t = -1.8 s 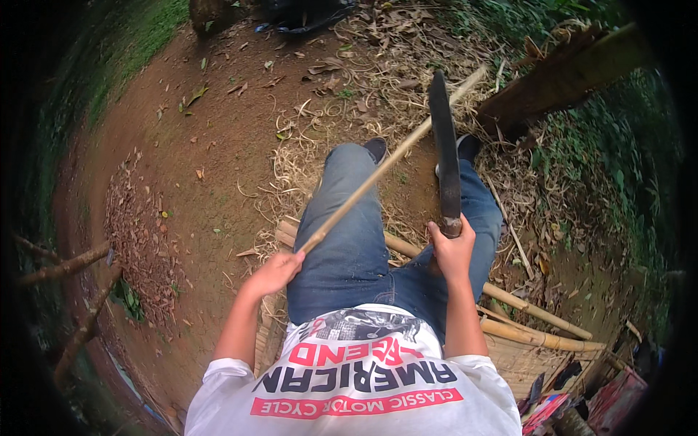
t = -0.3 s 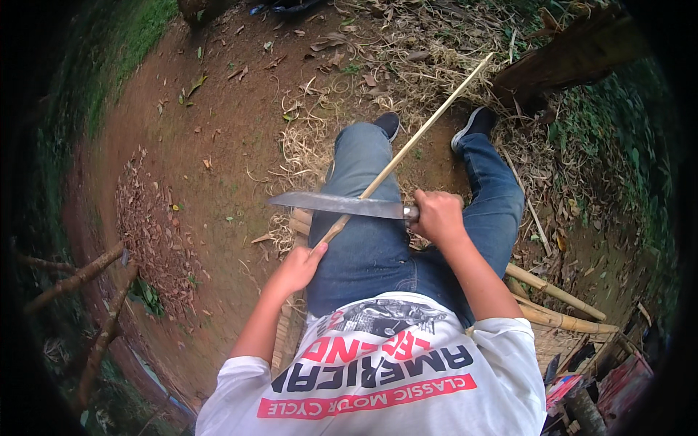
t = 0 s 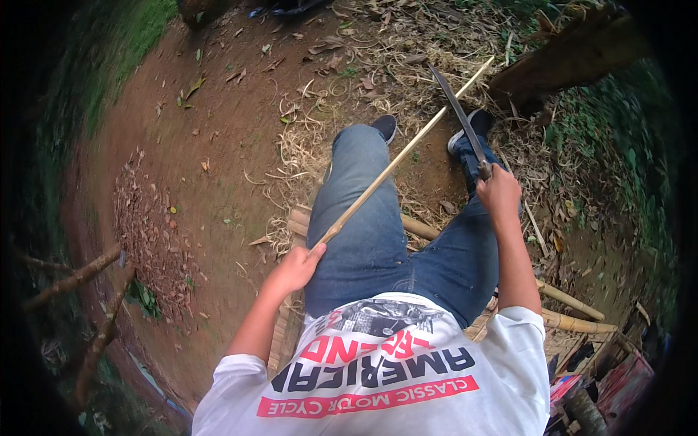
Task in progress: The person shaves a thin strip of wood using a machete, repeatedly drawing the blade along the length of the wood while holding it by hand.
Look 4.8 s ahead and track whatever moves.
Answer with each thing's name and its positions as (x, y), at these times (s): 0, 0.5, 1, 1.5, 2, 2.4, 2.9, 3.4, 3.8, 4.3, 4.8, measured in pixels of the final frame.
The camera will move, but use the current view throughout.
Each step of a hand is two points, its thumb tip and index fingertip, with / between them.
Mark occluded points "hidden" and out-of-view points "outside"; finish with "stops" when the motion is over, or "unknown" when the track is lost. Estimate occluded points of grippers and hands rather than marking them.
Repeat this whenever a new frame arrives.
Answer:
machete: (467, 129) (356, 168) (341, 181) (352, 179) (352, 175) (414, 117) (427, 102) (445, 100) (453, 96) (425, 117) (431, 126)
thin bamboo strip: (398, 159) (393, 149) (397, 148) (402, 151) (404, 147) (410, 145) (407, 142) (408, 141) (406, 146) (403, 143) (409, 145)
right hand: (478, 181)/(485, 176) (412, 191)/(415, 185) (409, 190)/(412, 189) (421, 185)/(424, 184) (419, 185)/(421, 184) (456, 166)/(461, 162) (469, 158)/(470, 152) (484, 153)/(488, 147) (490, 143)/(496, 141) (480, 147)/(481, 141) (485, 147)/(488, 142)

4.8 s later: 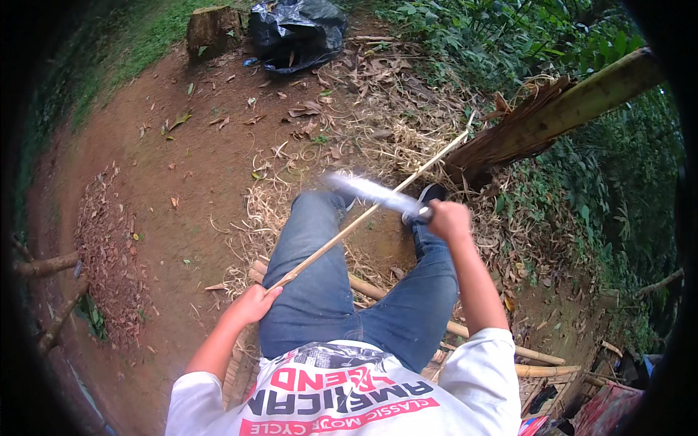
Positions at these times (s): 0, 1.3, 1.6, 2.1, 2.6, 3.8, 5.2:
machete: (387, 198) (414, 164) (427, 166) (402, 188) (461, 195) (442, 233) (420, 231)
thin bamboo strip: (366, 214) (373, 206) (373, 209) (372, 212) (378, 203) (360, 233) (304, 155)
left hand: (281, 289)/(261, 308) (284, 285)/(269, 303) (282, 288)/(264, 305) (280, 288)/(261, 305) (281, 288)/(265, 305) (270, 285)/(260, 283) (306, 225)/(302, 249)
right hand: (434, 218)/(437, 214) (447, 211)/(449, 207) (459, 203)/(461, 201) (452, 208)/(455, 206) (462, 238)/(464, 241) (413, 273)/(415, 282) (396, 287)/(404, 288)

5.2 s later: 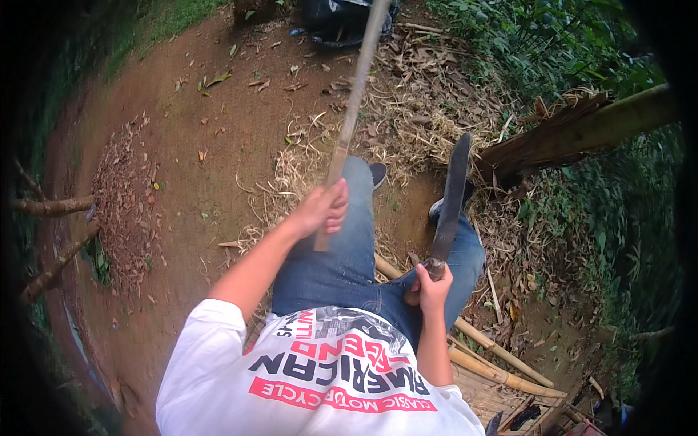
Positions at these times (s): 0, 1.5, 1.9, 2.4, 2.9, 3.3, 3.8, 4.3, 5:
machete: (449, 213) (467, 216) (409, 228) (373, 197) (353, 206) (339, 208) (346, 212) (363, 195) (366, 190)
thin bamboo strip: (352, 114) (326, 218) (326, 232) (319, 238) (339, 229) (344, 229) (343, 229) (346, 223) (353, 221)
left hand: (343, 182)/(334, 206) (280, 207)/(274, 199) (295, 241)/(281, 244) (300, 252)/(287, 261) (309, 249)/(294, 255) (313, 248)/(300, 253) (310, 247)/(298, 251) stops
right hand: (417, 264)/(424, 267) (450, 262)/(455, 264) (416, 272)/(425, 267) (403, 246)/(409, 242) (390, 247)/(396, 245) (383, 247)/(389, 244) (398, 245)/(403, 240) (407, 241)/(412, 237) (404, 234)/(407, 231)

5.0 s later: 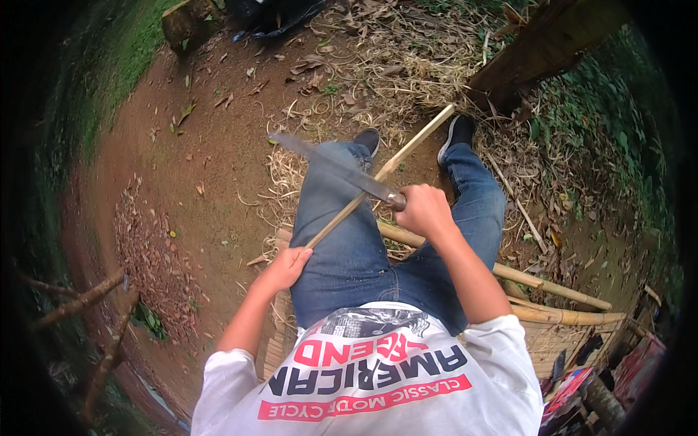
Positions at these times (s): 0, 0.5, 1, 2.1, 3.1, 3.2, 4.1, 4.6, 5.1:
machete: (349, 174) (379, 172) (375, 155) (437, 179) (461, 172) (461, 170) (455, 168) (451, 171) (449, 176)
thin bamboo strip: (349, 209) (340, 226) (338, 223) (385, 227) (406, 217) (406, 216) (405, 216) (400, 219) (391, 221)
left hand: (310, 249)/(303, 263) (319, 248)/(311, 262) (319, 245)/(313, 259) (349, 248)/(340, 245) (318, 338)/(308, 330) (318, 338)/(307, 330) (314, 342)/(298, 336) (312, 341)/(293, 336) (300, 331)/(266, 321)
right hand: (405, 207)/(409, 202) (436, 199)/(439, 190) (417, 206)/(421, 199) (417, 205)/(406, 206) (440, 202)/(442, 204) (439, 202)/(442, 203) (435, 201)/(437, 204) stops

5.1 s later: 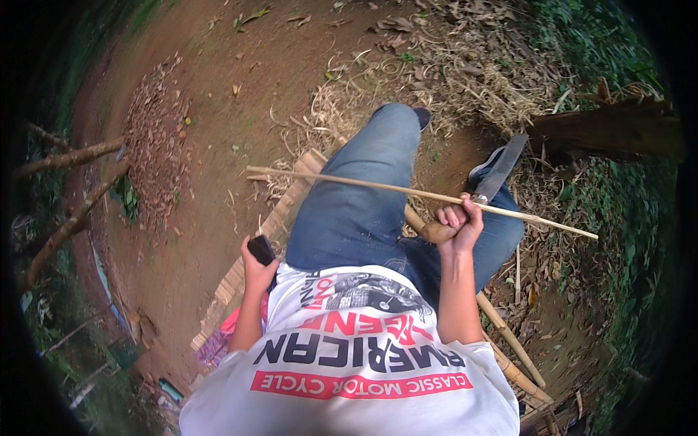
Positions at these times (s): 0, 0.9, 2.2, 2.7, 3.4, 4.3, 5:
machete: (493, 182) (490, 190) (488, 193) (487, 192) (475, 186) (509, 219) (392, 151)
thin bamboo strip: (423, 194) (420, 196) (419, 196) (426, 199) (432, 197) (420, 146) (396, 148)
black smartphone: (261, 251) (271, 215) (273, 215) (265, 286) hidden hidden hidden
left hand: (275, 261)/(247, 236) (285, 229)/(253, 195) (289, 227)/(253, 194) (277, 290)/(261, 274) (279, 293)/(275, 284) (299, 192)/(289, 204) (322, 187)/(308, 191)
right hand: (467, 198)/(466, 198) (468, 204)/(467, 203) (467, 205)/(466, 205) (464, 204)/(463, 206) (447, 194)/(446, 198) (442, 232)/(451, 209) (413, 188)/(446, 196)

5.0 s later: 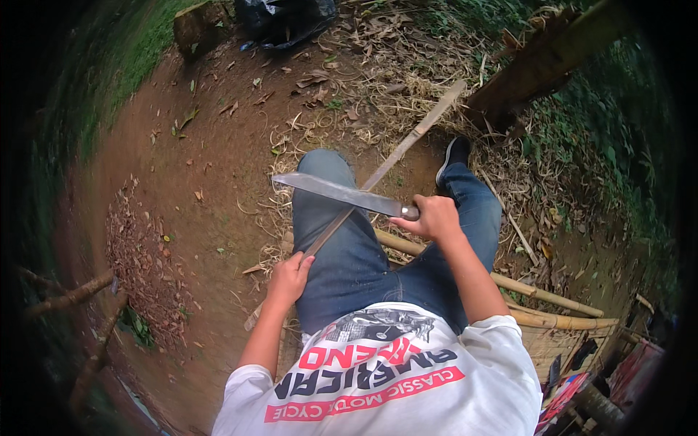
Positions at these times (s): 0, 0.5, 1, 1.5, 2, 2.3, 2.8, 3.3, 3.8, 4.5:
machete: (358, 198) (328, 197) (325, 194) (366, 144) (481, 111) (410, 143) (424, 165) (381, 172) (391, 159) (419, 141)
thin bamboo strip: (360, 194) (359, 192) (370, 177) (389, 167) (398, 155) (391, 161) (382, 155) (364, 199) (359, 192) (361, 194)
left hand: (313, 255)/(302, 265) (312, 251)/(302, 261) (315, 246)/(304, 257) (321, 238)/(308, 250) (317, 238)/(305, 249) (319, 244)/(310, 253) (311, 243)/(304, 260) (324, 239)/(310, 246) (321, 238)/(309, 245) (322, 230)/(310, 233)
right hand: (390, 221)/(421, 213) (363, 217)/(392, 211) (361, 217)/(387, 211) (396, 181)/(417, 186) (485, 139)/(491, 155) (418, 182)/(418, 207) (423, 193)/(419, 216) (405, 196)/(428, 200) (415, 190)/(438, 194) (440, 171)/(462, 182)

